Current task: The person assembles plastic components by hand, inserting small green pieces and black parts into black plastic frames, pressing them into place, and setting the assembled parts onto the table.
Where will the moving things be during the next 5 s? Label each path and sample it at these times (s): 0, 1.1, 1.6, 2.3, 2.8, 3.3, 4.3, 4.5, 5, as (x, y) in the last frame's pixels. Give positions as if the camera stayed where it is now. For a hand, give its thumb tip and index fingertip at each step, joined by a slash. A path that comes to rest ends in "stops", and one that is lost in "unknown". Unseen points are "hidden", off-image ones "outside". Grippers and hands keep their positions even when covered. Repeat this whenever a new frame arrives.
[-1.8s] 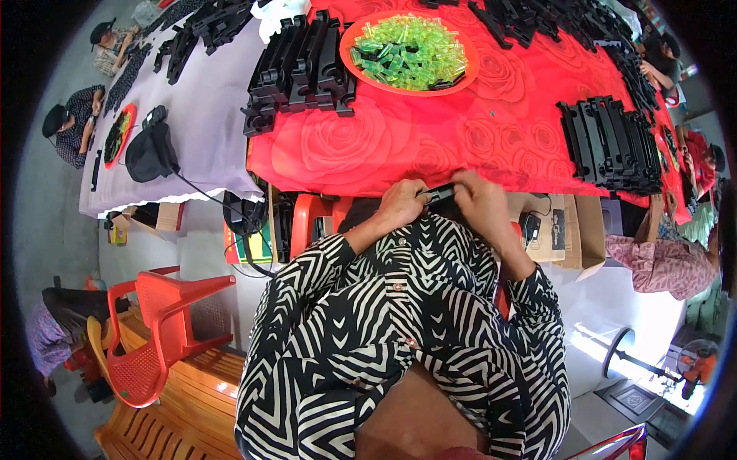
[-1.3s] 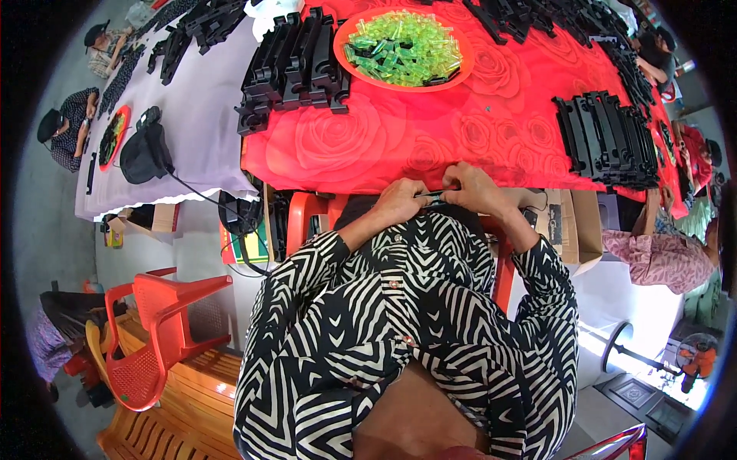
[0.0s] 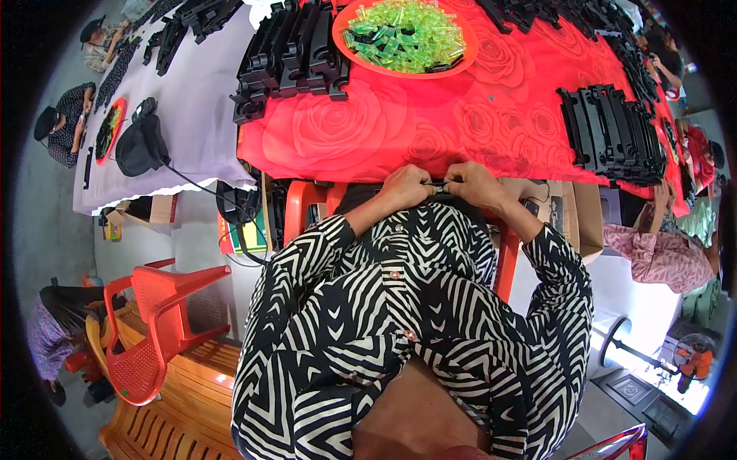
long black plastic frame: (438, 187) (437, 187) (430, 187) (428, 185) (429, 186) (437, 189) (447, 174) (440, 182) (434, 184)
left hand: (435, 191)/(428, 189) (434, 194)/(425, 191) (429, 194)/(420, 190) (421, 191)/(418, 186) (429, 194)/(416, 190) (429, 190)/(420, 191) (428, 183)/(432, 177) (427, 177)/(430, 181) (424, 176)/(429, 183)

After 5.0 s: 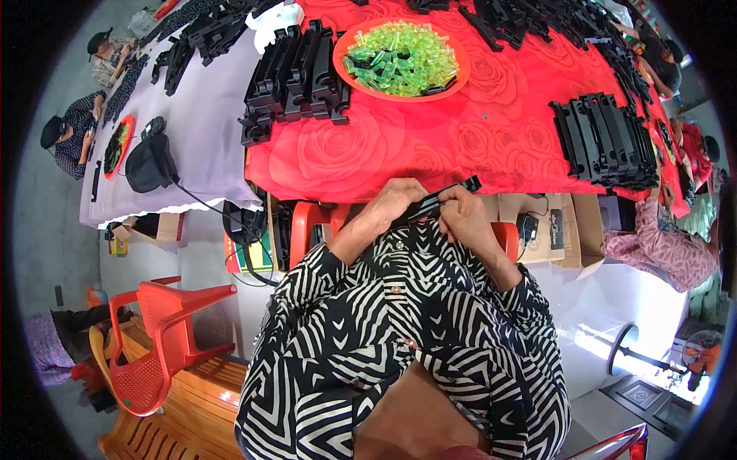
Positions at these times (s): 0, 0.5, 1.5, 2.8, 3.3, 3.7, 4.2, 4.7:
long black plastic frame: (433, 202) (432, 200) (431, 174) (425, 172) (357, 140) (219, 112) (239, 98) (246, 106)
left hand: (423, 195)/(428, 201) (425, 194)/(430, 198) (424, 186)/(422, 182) (426, 187)/(414, 180) (348, 137)/(355, 142) (210, 112)/(213, 117) (236, 92)/(235, 97) (241, 103)/(238, 107)
right hand: (447, 209)/(440, 202) (445, 206)/(439, 200) (422, 202)/(438, 184) (428, 201)/(432, 187) (450, 192)/(447, 186) (435, 202)/(433, 199) (428, 213)/(427, 211) (425, 215)/(425, 213)

